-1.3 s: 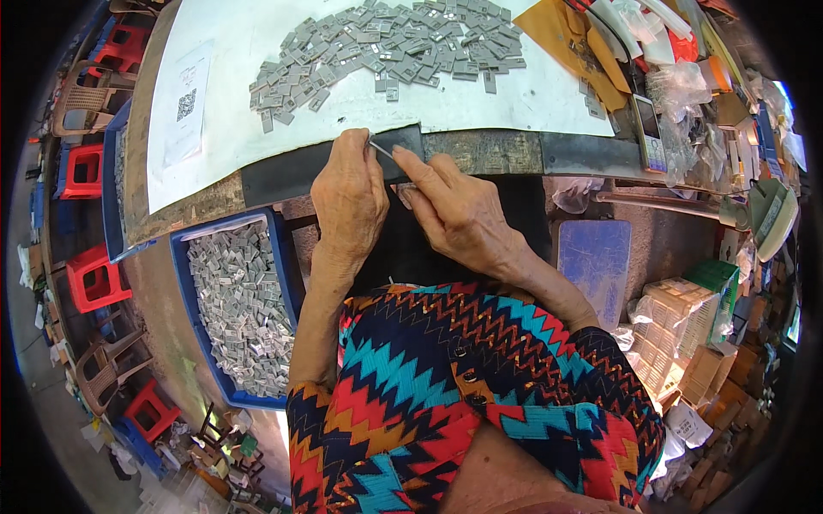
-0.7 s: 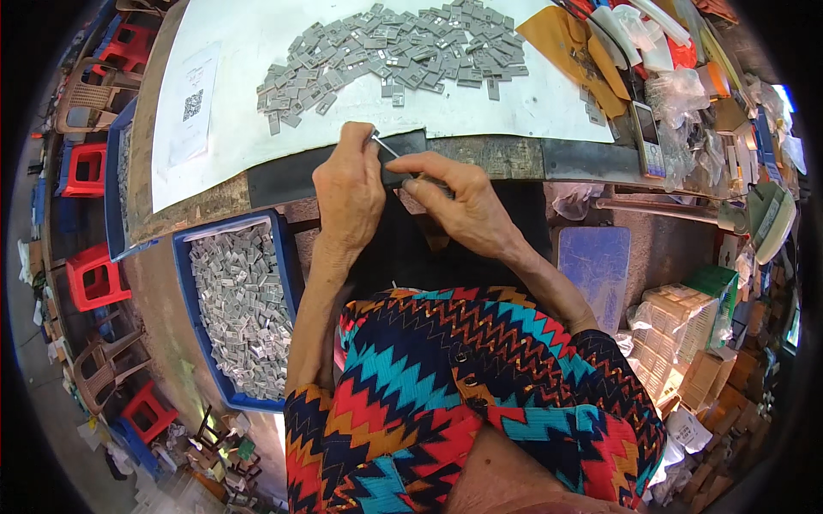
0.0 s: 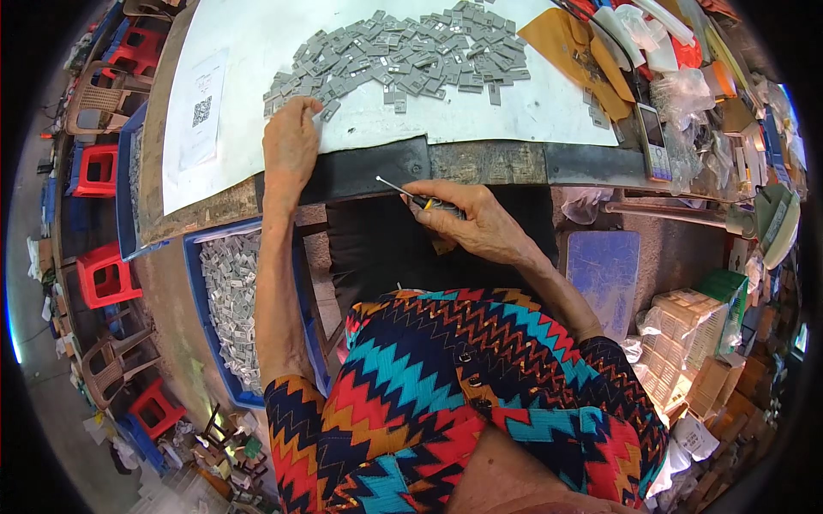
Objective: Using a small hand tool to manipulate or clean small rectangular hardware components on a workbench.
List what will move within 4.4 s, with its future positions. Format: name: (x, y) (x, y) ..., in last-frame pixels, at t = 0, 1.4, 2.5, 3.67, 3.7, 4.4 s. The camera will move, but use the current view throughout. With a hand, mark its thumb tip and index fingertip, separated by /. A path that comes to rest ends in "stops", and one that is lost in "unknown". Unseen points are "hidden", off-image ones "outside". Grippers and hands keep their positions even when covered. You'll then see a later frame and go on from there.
small screwdriver with wrapped handle: (426, 203) (424, 203) (456, 184) (450, 169) (449, 170) (449, 178)
gray rectangular hardware piece: hidden (307, 155) (349, 180) (367, 181) (366, 182) (379, 189)
gray rectangular hardware piece: hidden (325, 103) (347, 137) (388, 132) (389, 133) (396, 143)
left hand: (308, 106)/(312, 108) (324, 113)/(317, 116) (332, 111)/(361, 133) (375, 122)/(397, 117) (376, 123)/(399, 118) (383, 133)/(407, 129)
right hand: (422, 217)/(409, 193) (421, 218)/(409, 195) (453, 196)/(438, 181) (448, 185)/(433, 159) (448, 186)/(433, 160) (447, 194)/(434, 165)

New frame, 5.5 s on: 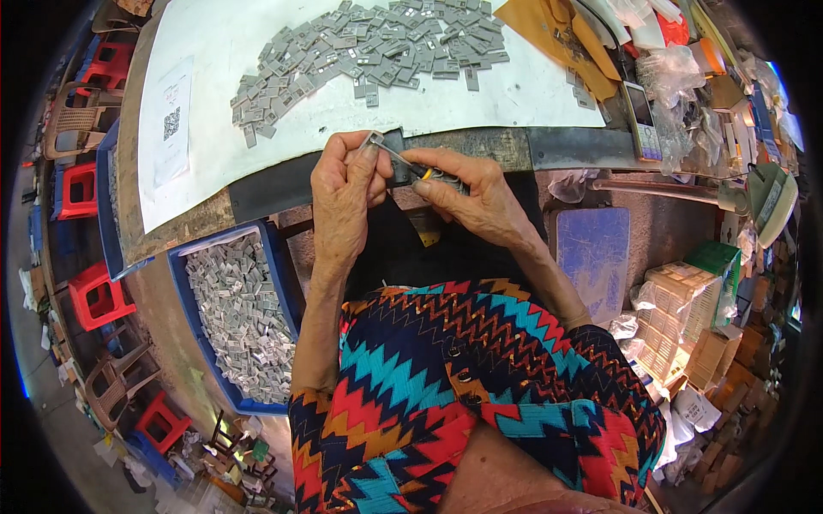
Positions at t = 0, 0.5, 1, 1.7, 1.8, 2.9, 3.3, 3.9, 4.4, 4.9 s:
small screwdriver with wrapped handle: (424, 172) (420, 177) (418, 186) (374, 218) (390, 217) (431, 207) (451, 166) (431, 164) (430, 168) (423, 177)
gray rectangular hardware piece: (370, 141) (362, 145) (368, 145) (276, 202) hidden hidden hidden hidden hidden hidden
gray rectangular hardware piece: hidden hidden hidden hidden hidden (350, 71) (346, 94) (379, 129) stops
left hand: (370, 145)/(378, 137) (368, 150)/(373, 145) (369, 158)/(368, 144) (276, 210)/(275, 193) (232, 257)/(227, 239) (344, 80)/(357, 65) (346, 89)/(355, 83) (383, 134)/(386, 116) (384, 141)/(387, 122) (376, 144)/(382, 123)
right hand: (422, 192)/(406, 165) (415, 193)/(401, 169) (408, 193)/(395, 155) (382, 225)/(354, 205) (393, 231)/(365, 210) (433, 216)/(411, 199) (451, 180)/(425, 155) (427, 179)/(409, 146) (428, 185)/(411, 153) (427, 192)/(414, 155)

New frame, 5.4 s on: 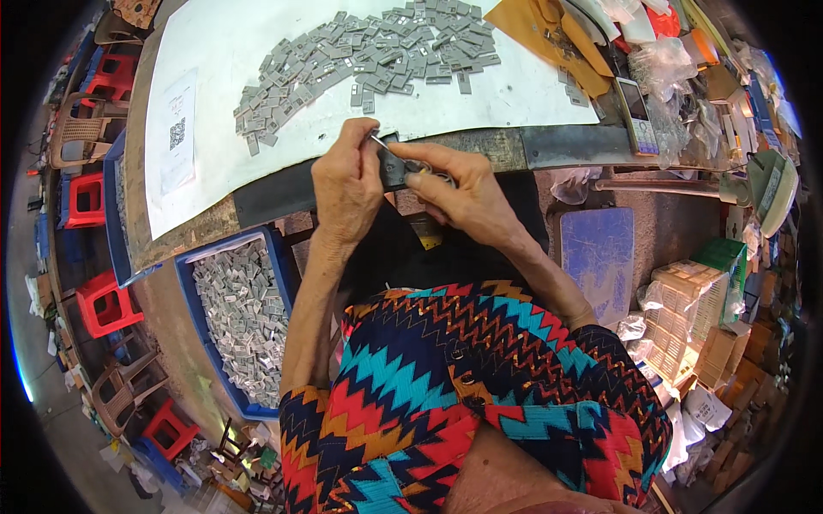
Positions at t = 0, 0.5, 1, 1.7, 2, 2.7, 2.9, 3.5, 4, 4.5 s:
small screwdriver with wrapped handle: (417, 167) (424, 184) (428, 175) (435, 161) (427, 153) (419, 161) (415, 166) (413, 170) (381, 213) (418, 207)
gray rectangular hardware piece: hidden hidden hidden (345, 97) (362, 115) (364, 129) (372, 126) (368, 136) hidden hidden
left hand: (367, 140)/(372, 119) (347, 86)/(334, 92) (364, 101)/(344, 99) (353, 104)/(351, 94) (366, 117)/(371, 109) (370, 136)/(370, 126) (371, 137)/(369, 122) (367, 151)/(366, 135) (244, 256)/(239, 240) (298, 162)/(295, 151)

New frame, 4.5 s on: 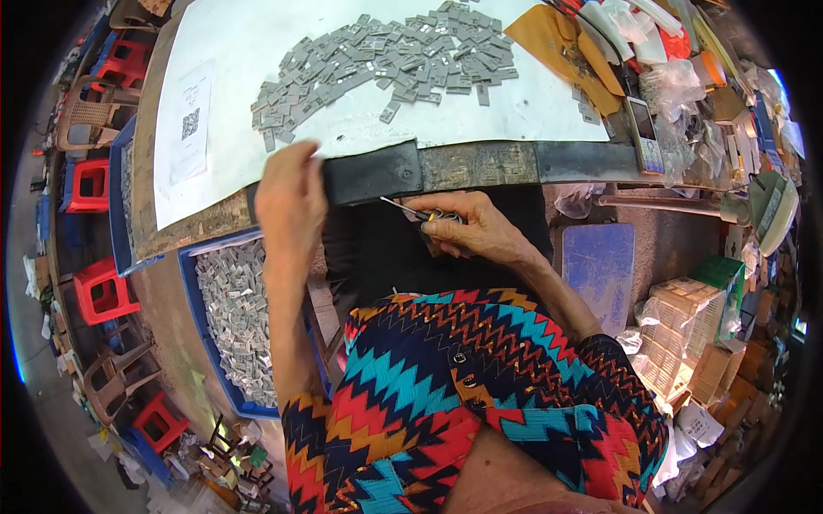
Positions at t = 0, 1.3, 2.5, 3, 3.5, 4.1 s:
small screwdriver with wrapped handle: (428, 216) (446, 214) (448, 183) (443, 186) stops
gray rectangular hardware piece: hidden (368, 114) (396, 141) (392, 153) stops
left hand: (310, 165)/(307, 154) (347, 103)/(363, 103) (385, 138)/(406, 129) (385, 146)/(406, 142) (398, 160)/(411, 144) (401, 160)/(408, 145)
right hand: (426, 228)/(406, 210) (444, 225)/(424, 207) (444, 198)/(427, 170) (441, 202)/(424, 174) (442, 206)/(430, 176) (439, 205)/(431, 171)

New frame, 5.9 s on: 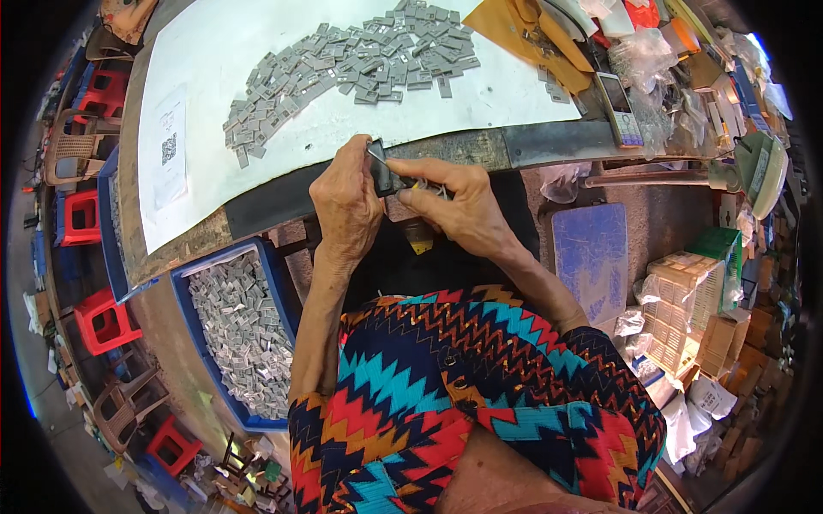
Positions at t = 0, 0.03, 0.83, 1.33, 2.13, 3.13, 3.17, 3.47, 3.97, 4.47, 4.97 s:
small screwdriver with wrapped handle: (413, 182) (412, 180) (424, 206) (421, 215) (426, 212) (432, 169) (432, 169) (429, 168) (415, 178) (424, 175) (422, 173)
gray rectangular hardware piece: hidden hidden hidden (365, 97) (361, 105) (380, 134) (380, 134) (376, 135) stops
left hand: (364, 162)/(364, 138) (365, 161)/(365, 137) (342, 83)/(354, 87) (361, 104)/(369, 90) (362, 110)/(348, 104) (384, 141)/(385, 136) (384, 141)/(385, 137) (382, 146)/(379, 136) (372, 150)/(374, 133) (376, 144)/(375, 130) (375, 142)/(372, 130)
right hand: (406, 193)/(392, 161) (408, 195)/(393, 166) (419, 219)/(404, 194) (417, 232)/(403, 210) (424, 228)/(406, 205) (432, 185)/(415, 150) (431, 186)/(415, 151) (427, 185)/(412, 149) (415, 195)/(406, 158) (421, 181)/(401, 160) (426, 173)/(400, 156)

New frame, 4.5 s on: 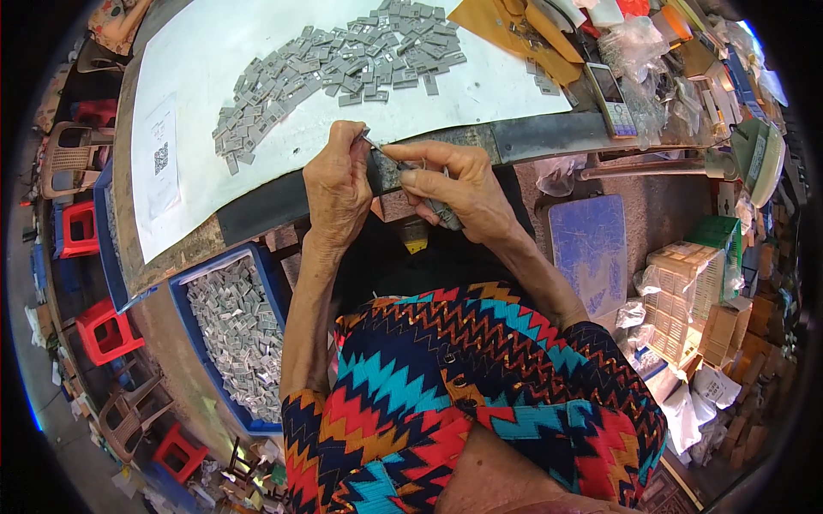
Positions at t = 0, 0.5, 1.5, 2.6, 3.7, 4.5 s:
small screwdriver with wrapped handle: (411, 173) (410, 171) (407, 169) (421, 168) (538, 146) (548, 149)
gray rectangular hardware piece: (363, 132) (359, 133) (354, 126) (360, 137) (485, 103) (518, 98)
left hand: (363, 144)/(361, 130) (362, 143)/(358, 131) (356, 135)/(354, 125) (367, 139)/(362, 134) (472, 109)/(476, 103) (513, 101)/(511, 99)
right hand: (409, 180)/(388, 160) (413, 171)/(388, 156) (424, 163)/(393, 165) (438, 149)/(413, 155) (534, 161)/(539, 139) (551, 156)/(545, 146)

